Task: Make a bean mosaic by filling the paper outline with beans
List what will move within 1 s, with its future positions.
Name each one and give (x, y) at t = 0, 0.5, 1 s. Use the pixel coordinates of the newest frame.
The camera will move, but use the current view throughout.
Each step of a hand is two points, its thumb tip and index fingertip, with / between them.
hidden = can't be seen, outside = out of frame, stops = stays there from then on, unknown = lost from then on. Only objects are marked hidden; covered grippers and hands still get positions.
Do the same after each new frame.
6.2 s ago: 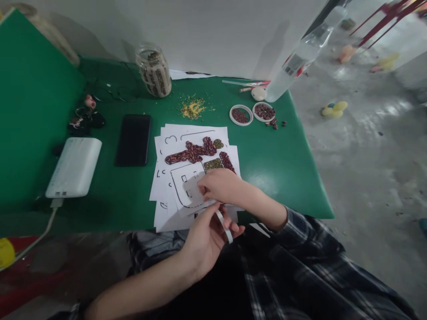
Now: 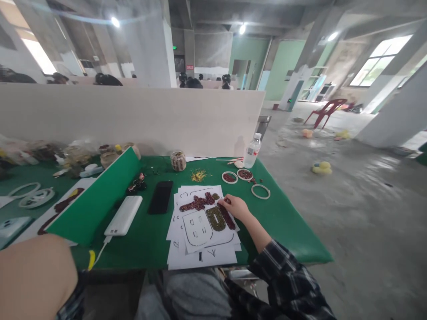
right hand: (220, 200)/(225, 204) (221, 197)/(224, 201) (201, 215)/(199, 215)

